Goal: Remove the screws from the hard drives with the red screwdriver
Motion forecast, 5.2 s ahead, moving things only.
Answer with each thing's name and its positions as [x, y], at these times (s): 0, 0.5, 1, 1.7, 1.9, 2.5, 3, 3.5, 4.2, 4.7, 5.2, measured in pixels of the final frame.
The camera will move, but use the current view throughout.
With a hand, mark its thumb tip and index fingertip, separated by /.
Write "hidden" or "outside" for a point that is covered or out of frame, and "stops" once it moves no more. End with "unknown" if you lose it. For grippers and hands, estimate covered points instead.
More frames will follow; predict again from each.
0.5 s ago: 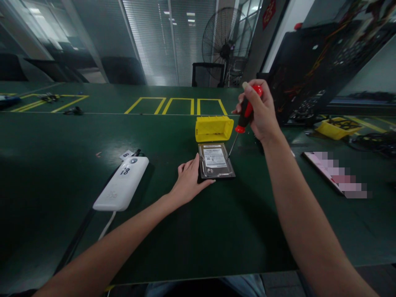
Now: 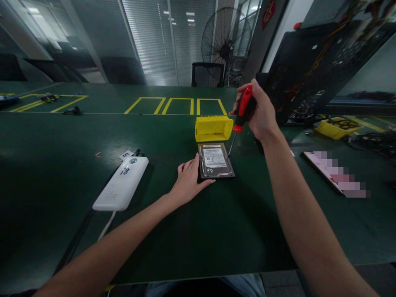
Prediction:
right hand: [262, 77]/[241, 92] [246, 86]/[247, 92] [264, 75]/[241, 92] [246, 86]/[244, 90] [255, 81]/[242, 90] [243, 88]/[248, 93] [254, 81]/[241, 91] [247, 87]/[249, 90] [251, 82]/[245, 93] [246, 86]/[250, 92] [256, 81]/[239, 90]

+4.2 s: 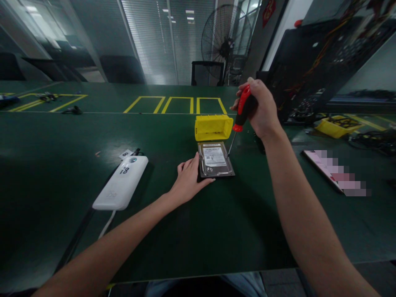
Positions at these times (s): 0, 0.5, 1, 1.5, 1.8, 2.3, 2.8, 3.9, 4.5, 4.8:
right hand: [251, 79]/[245, 91] [246, 83]/[250, 90] [256, 78]/[239, 88] [242, 86]/[245, 90] [249, 79]/[241, 92] [243, 85]/[249, 94] [247, 82]/[242, 96] [247, 80]/[240, 88] [247, 81]/[242, 92] [243, 85]/[248, 89]

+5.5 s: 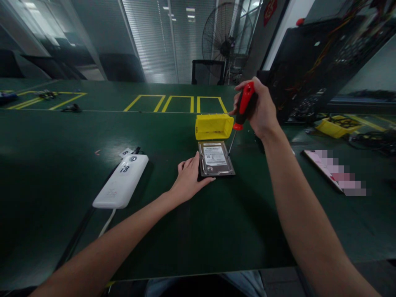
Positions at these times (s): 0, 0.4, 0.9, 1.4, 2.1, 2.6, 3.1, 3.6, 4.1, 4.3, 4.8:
right hand: [266, 72]/[240, 92] [247, 80]/[242, 91] [244, 84]/[248, 92] [247, 81]/[242, 94] [241, 84]/[245, 93] [242, 84]/[246, 92] [247, 82]/[241, 92] [248, 81]/[244, 86] [247, 85]/[249, 89] [244, 87]/[250, 88] [257, 77]/[243, 86]

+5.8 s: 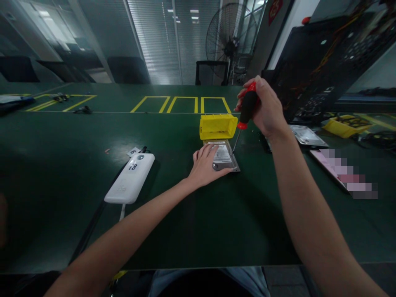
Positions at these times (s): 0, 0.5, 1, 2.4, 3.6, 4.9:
left hand: [231, 170]/[220, 146] [237, 162]/[229, 147] stops
right hand: [258, 78]/[248, 88] [250, 84]/[252, 89] [254, 85]/[253, 89] [244, 90]/[249, 93] [254, 82]/[245, 90] [253, 84]/[252, 90]

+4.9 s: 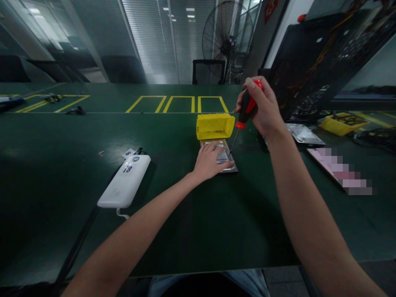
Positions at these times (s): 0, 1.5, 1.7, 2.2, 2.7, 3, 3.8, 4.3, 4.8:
right hand: [250, 82]/[248, 88] [249, 83]/[247, 84] [247, 84]/[243, 78] [249, 82]/[245, 82] [242, 88]/[247, 85] [256, 78]/[245, 82] [257, 74]/[244, 86] [247, 80]/[249, 90] [255, 75]/[246, 91]

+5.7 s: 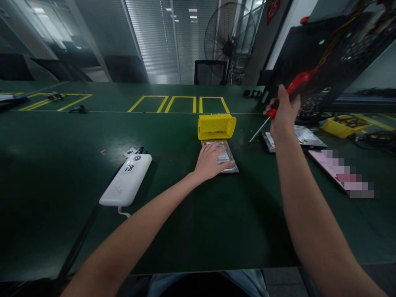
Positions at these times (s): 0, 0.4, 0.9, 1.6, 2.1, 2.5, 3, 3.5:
red and black screwdriver: [277, 106] [256, 139] [250, 145] stops
right hand: [281, 87]/[283, 91] [250, 132]/[255, 126] [242, 138]/[251, 134] [241, 139]/[249, 135] [241, 139]/[248, 135] [246, 131]/[249, 134] [252, 134]/[253, 128] [258, 137]/[259, 128]

